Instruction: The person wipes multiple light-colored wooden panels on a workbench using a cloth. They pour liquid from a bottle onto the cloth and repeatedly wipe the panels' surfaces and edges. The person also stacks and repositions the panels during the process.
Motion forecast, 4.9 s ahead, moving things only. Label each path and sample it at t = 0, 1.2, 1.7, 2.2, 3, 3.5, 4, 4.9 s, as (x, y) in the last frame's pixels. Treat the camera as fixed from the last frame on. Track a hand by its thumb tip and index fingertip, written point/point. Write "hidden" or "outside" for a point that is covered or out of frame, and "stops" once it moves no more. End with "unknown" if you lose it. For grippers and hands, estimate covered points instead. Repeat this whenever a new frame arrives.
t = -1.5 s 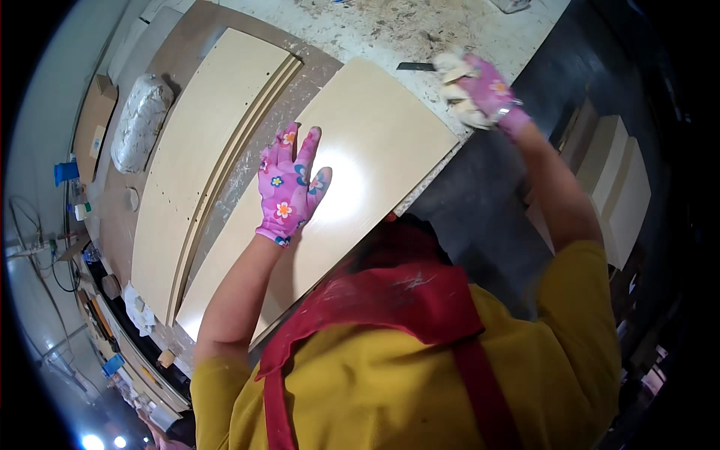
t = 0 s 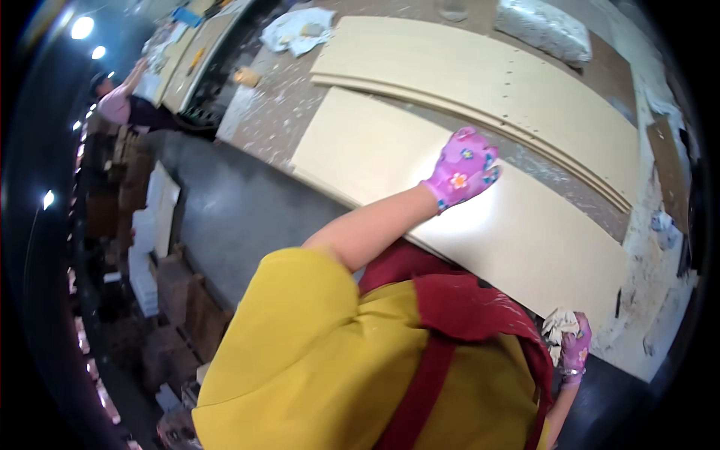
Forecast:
crumpled cream cloth: (558, 330) (473, 108) (532, 94) (584, 104) (604, 131) (445, 65) (378, 31) (328, 72)
left hand: (495, 170)/(490, 155) (417, 49)/(418, 29) (415, 50)/(420, 29) (413, 51)/(420, 30) (432, 53)/(432, 33) (333, 46)/(331, 34) (336, 63)/(335, 54) (316, 69)/(326, 61)
right hand: (565, 326)/(566, 318) (505, 127)/(507, 107) (542, 104)/(546, 86) (585, 113)/(599, 106) (595, 132)/(611, 126) (449, 80)/(452, 52) (385, 45)/(384, 25) (347, 87)/(329, 66)

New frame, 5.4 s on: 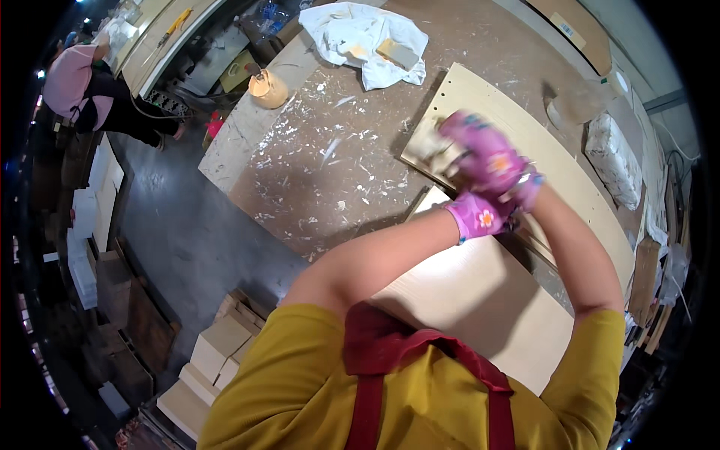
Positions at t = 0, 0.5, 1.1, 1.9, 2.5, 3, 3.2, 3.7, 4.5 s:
crumpled cream cloth: (435, 143) (413, 120) (418, 118) (460, 97) (405, 129) (361, 183) (437, 125) (601, 194) (575, 226)
left hand: (514, 219)/(530, 193) (529, 219)/(542, 186) (525, 216)/(532, 184) (518, 217)/(523, 189) (523, 210)/(535, 178) (519, 222)/(530, 182) (520, 215)/(529, 177) (521, 221)/(535, 180) (578, 181)/(582, 186)
right hand: (453, 148)/(445, 127) (424, 142)/(421, 121) (432, 133)/(430, 118) (452, 114)/(454, 100) (411, 147)/(414, 131) (370, 183)/(367, 174) (438, 126)/(430, 111) (623, 205)/(616, 183) (611, 263)/(609, 236)

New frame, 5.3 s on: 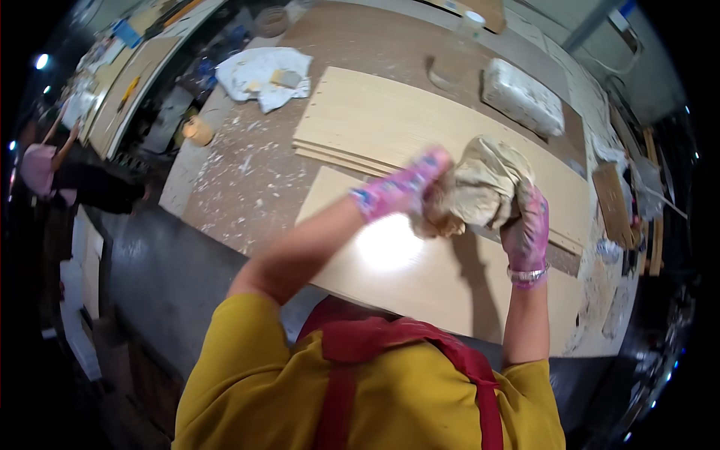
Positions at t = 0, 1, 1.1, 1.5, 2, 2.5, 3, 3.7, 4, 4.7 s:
crumpled cream cloth: (481, 186) (545, 90) (544, 17) (468, 30) (507, 36) (484, 177) (483, 193) (495, 105) (565, 175) (488, 112)
clear plastic bottle with white cap: (454, 54) (454, 54) (454, 54) (455, 60) (467, 76) (430, 132) (447, 159) (427, 51) (424, 27) (424, 40)
left hand: (440, 154)/(456, 150) (413, 125)/(411, 100) (419, 135)/(418, 110) (416, 132)/(415, 107) (470, 116)/(444, 45) (392, 143)/(440, 106) (416, 133)/(463, 130) (432, 76)/(418, 36) (437, 40)/(415, 15) (335, 86)/(329, 63)
right hand: (517, 185)/(505, 171) (568, 88)/(549, 78) (544, 21)/(549, 12) (471, 38)/(473, 19) (514, 64)/(516, 21) (512, 174)/(499, 155) (516, 188)/(501, 166) (526, 108)/(503, 87) (570, 175)/(565, 164) (495, 124)/(496, 113)

